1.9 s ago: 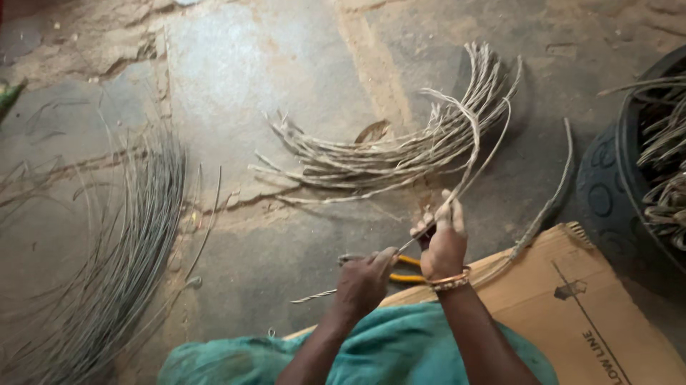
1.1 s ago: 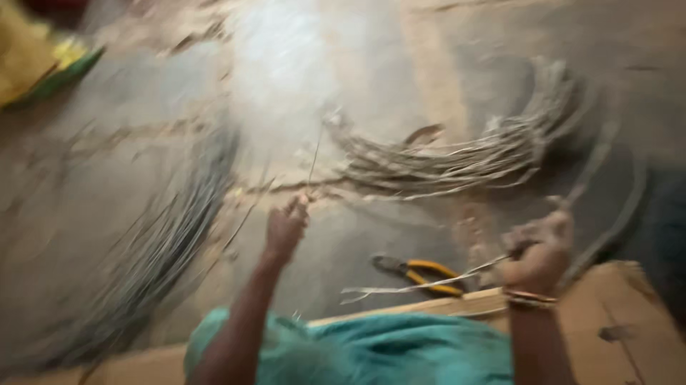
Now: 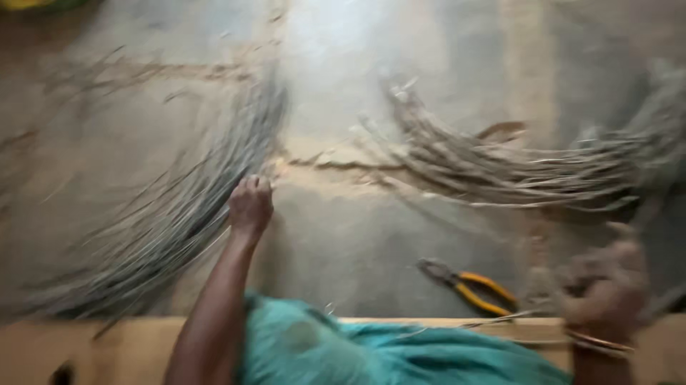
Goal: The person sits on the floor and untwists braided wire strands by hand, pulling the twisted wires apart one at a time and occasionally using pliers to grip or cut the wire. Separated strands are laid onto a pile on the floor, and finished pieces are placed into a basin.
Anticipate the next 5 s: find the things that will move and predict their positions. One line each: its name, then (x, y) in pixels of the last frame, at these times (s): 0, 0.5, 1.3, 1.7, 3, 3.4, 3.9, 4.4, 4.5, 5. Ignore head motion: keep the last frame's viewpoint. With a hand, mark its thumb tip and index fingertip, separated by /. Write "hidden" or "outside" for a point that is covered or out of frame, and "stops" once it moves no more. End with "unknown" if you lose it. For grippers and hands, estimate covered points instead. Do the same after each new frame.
twisted wire length: (595, 280) (606, 244) (651, 249) (619, 180) (465, 217) (481, 236) (456, 266) (472, 278) (474, 279) (461, 313)
left hand: (270, 184)/(269, 185) (596, 102)/(591, 51) outside outside (407, 141)/(410, 172) (362, 193)/(423, 184) (435, 292)/(419, 296) (470, 310)/(456, 329) (473, 306)/(461, 329) (470, 325)/(445, 353)
right hand: (598, 254)/(609, 246) (607, 261)/(582, 237) (595, 253)/(570, 237) (563, 242)/(548, 234) (498, 274)/(522, 224) (514, 266)/(509, 250) (511, 295)/(517, 289) (510, 271)/(523, 279) (515, 264)/(520, 265) (523, 292)/(478, 262)

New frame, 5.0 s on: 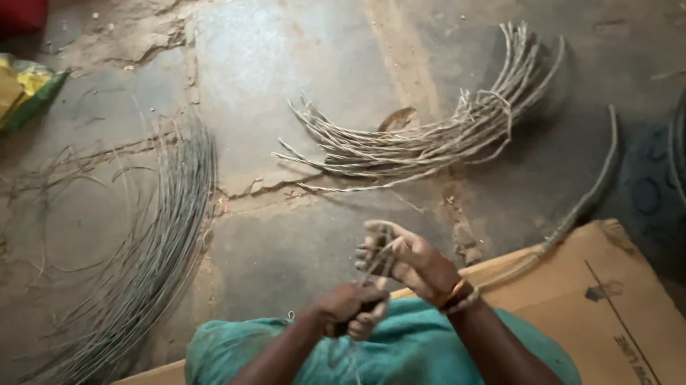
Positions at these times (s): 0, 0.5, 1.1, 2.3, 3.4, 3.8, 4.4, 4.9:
yellow-handled pliers: (399, 257) (399, 257) (397, 227) (401, 213) (403, 231) (424, 218) (404, 239) (404, 239)
twisted wire length: (372, 273) (345, 238) (342, 245) (337, 252) (360, 240) (358, 239) (387, 246) (372, 246)
left hand: (390, 282)/(375, 312) (349, 256)/(345, 262) (326, 263)/(329, 255) (327, 251)/(335, 232) (341, 261)/(339, 250) (345, 262)/(335, 267) (364, 274)/(356, 276) (365, 271)/(370, 281)
right hand: (398, 237)/(374, 226) (401, 222)/(412, 210) (387, 252)/(397, 237) (393, 230)/(408, 222) (398, 249)/(408, 239) (420, 233)/(437, 226) (416, 226)/(410, 218) (378, 256)/(369, 247)

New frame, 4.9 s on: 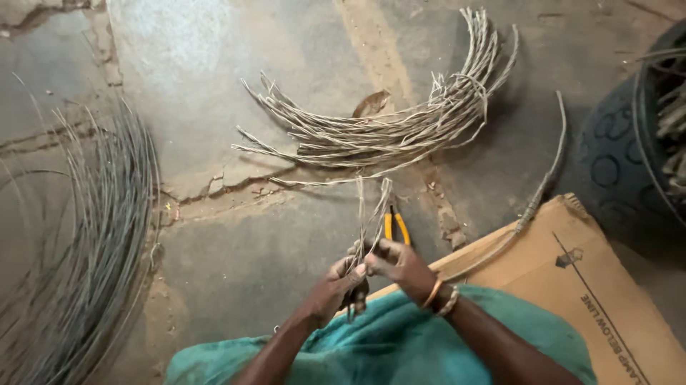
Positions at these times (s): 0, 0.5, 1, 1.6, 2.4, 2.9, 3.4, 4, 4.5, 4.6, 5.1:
yellow-handled pliers: (393, 221) (393, 221) (393, 221) (393, 221) (393, 221) (393, 221) (393, 229) (393, 228) (377, 251) (377, 251) (383, 252)
twisted wire length: (367, 241) (555, 245) outside hidden hidden hidden hidden hidden hidden hidden hidden
twisted wire length: hidden hidden hidden (388, 174) (394, 187) (371, 155) (305, 207) (219, 348) outside outside outside
curved twisted wire length: hidden hidden hidden hidden hidden hidden (312, 192) (313, 214) stops
left hand: (363, 268)/(367, 278) (350, 282)/(347, 273) (346, 262)/(343, 254) (385, 186)/(385, 174) (384, 178)/(380, 179) (367, 157)/(373, 150) (302, 214)/(311, 204) (242, 347)/(252, 325) outside/(210, 373) outside/(210, 373) outside/(206, 377)
right hand: (375, 250)/(363, 242) (538, 290)/(524, 265) outside (390, 310)/(386, 303) (389, 298)/(388, 295) (389, 296)/(389, 293) (391, 272)/(394, 270) (392, 237)/(395, 237) (386, 267)/(368, 260) (386, 266)/(368, 259) (384, 272)/(375, 263)

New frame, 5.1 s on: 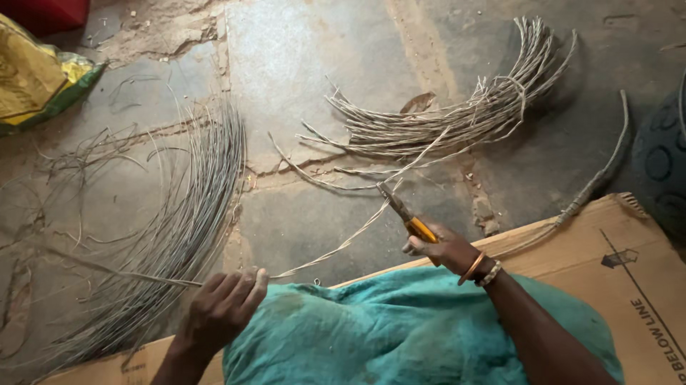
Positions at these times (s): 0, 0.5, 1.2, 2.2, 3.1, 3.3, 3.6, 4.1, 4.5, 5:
yellow-handled pliers: (413, 221) (417, 222) (429, 203) (386, 236) (458, 210) stops
twisted wire length: (230, 282) (218, 286) hidden (284, 237) (310, 243) (305, 240) (309, 240) (306, 239) (304, 242) (330, 241)
left hand: (253, 290)/(261, 274) (238, 301)/(245, 282) (233, 306)/(219, 317) (318, 219)/(318, 215) (364, 218)/(360, 219) (361, 213)/(357, 216) (364, 215)/(359, 218) (360, 212)/(361, 210) (364, 219)/(364, 218) (373, 223)/(359, 249)
right hand: (413, 240)/(407, 235) (414, 238)/(410, 225) (428, 215)/(419, 216) (385, 248)/(384, 246) (399, 224)/(395, 220) (399, 228)/(395, 227) (400, 223)/(394, 224) (399, 226)/(396, 223) (397, 223)/(393, 214) (411, 215)/(399, 206)

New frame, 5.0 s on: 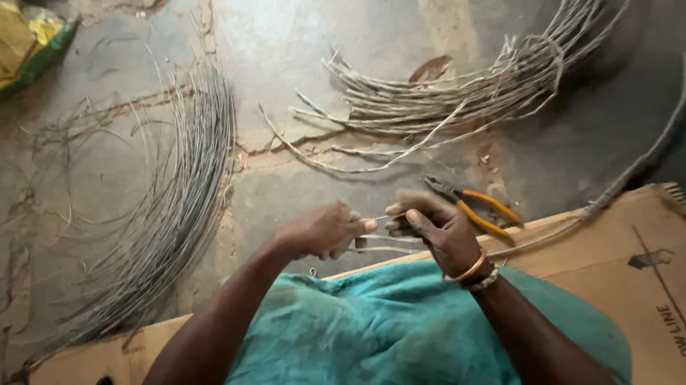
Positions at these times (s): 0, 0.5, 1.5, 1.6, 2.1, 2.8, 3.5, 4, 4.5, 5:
twisted wire length: (322, 241) (369, 225) (363, 208) (362, 210) (327, 217) (383, 218) (369, 212) (367, 224) (374, 223) (377, 227)
thin grey wire strand: hidden hidden (412, 180) (416, 180) (382, 177) (442, 193) (431, 187) (443, 184) (456, 180) (419, 177)
left hand: (371, 221)/(354, 247) (404, 233)/(396, 205) (411, 195)/(402, 223) (410, 181)/(404, 221) (341, 201)/(343, 223) (376, 225)/(377, 212) (372, 208)/(378, 219) (351, 219)/(356, 234) (352, 230)/(350, 238) (375, 226)/(380, 256)
right hand: (414, 213)/(401, 202) (453, 194)/(439, 197) (489, 213)/(469, 172) (469, 220)/(454, 185) (459, 206)/(448, 192) (448, 183)/(437, 184) (406, 215)/(406, 205) (405, 215)/(395, 214) (401, 212)/(396, 203) (408, 196)/(424, 179)

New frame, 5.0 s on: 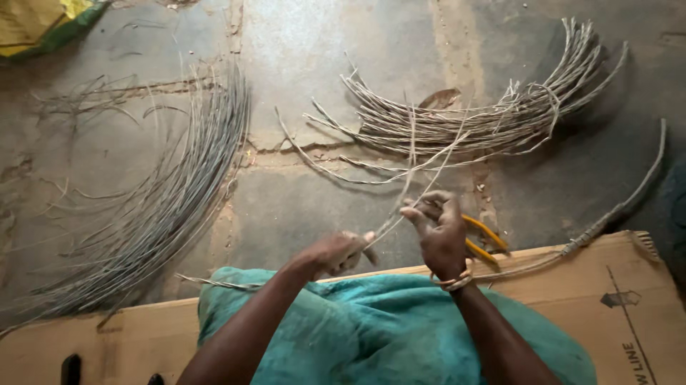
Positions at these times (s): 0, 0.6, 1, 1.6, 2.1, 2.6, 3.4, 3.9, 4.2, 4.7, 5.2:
twisted wire length: (375, 237) (411, 246) (412, 229) (429, 202) (476, 222) (441, 233) (446, 211) (444, 202) (516, 184) (555, 194) (616, 210)
thin grey wire strand: (420, 196) (428, 196) (425, 191) (420, 183) (445, 203) (430, 218) (377, 300) (368, 257) (191, 199) hidden hidden
left hand: (373, 236)/(373, 266) (388, 240)/(389, 267) (371, 238)/(369, 249) (378, 206)/(373, 226) (407, 242)/(403, 247) (389, 239)/(375, 248) (371, 248)/(385, 267) (336, 203)/(349, 210) (202, 184)/(215, 187) (162, 238)/(160, 232) (244, 196)/(242, 179)
right hand: (409, 212)/(425, 198) (429, 199)/(440, 205) (451, 195)/(448, 194) (505, 179)/(489, 174) (498, 183)/(480, 183) (482, 200)/(475, 183) (479, 183)/(471, 177) (438, 213)/(426, 208) (514, 209)/(508, 197) (504, 206)/(491, 178) (571, 179)/(544, 173)

